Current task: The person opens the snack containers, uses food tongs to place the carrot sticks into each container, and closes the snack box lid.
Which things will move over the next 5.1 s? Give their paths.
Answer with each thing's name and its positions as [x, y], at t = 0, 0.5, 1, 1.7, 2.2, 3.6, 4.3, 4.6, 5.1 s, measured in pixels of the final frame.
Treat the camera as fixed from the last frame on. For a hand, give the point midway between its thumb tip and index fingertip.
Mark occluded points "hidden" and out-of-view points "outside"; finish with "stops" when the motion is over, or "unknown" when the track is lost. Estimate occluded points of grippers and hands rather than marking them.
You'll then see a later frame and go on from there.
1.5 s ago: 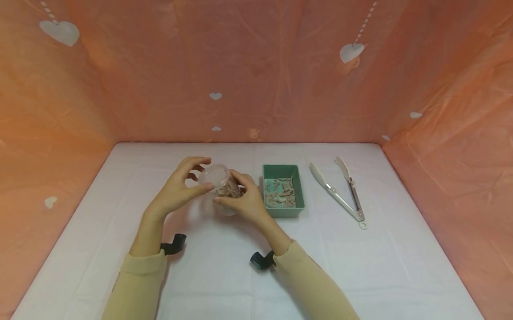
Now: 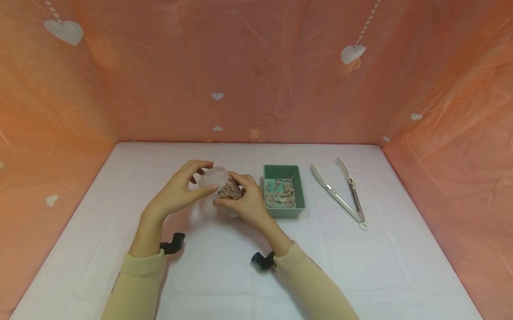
clear plastic snack jar: [227, 193] [227, 193] [227, 193] [223, 202] [226, 194] [219, 211] [224, 199] [220, 204] [218, 200]
translucent round jar lid: [214, 180] [211, 182] [211, 182] [208, 188] [211, 181] [203, 194] [206, 186] [204, 188] [210, 184]
left hand: [211, 176] [212, 179] [212, 180] [208, 187] [211, 179] [206, 194] [210, 185] [208, 188] [214, 185]
right hand: [218, 186] [216, 189] [216, 189] [214, 194] [215, 190] [211, 202] [213, 195] [212, 198] [214, 190]

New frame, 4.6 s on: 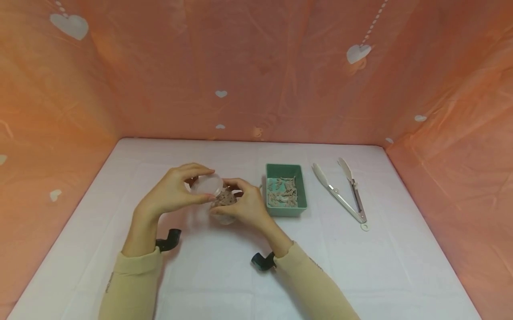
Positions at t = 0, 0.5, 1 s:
translucent round jar lid: [207, 186] [213, 181] [216, 181]

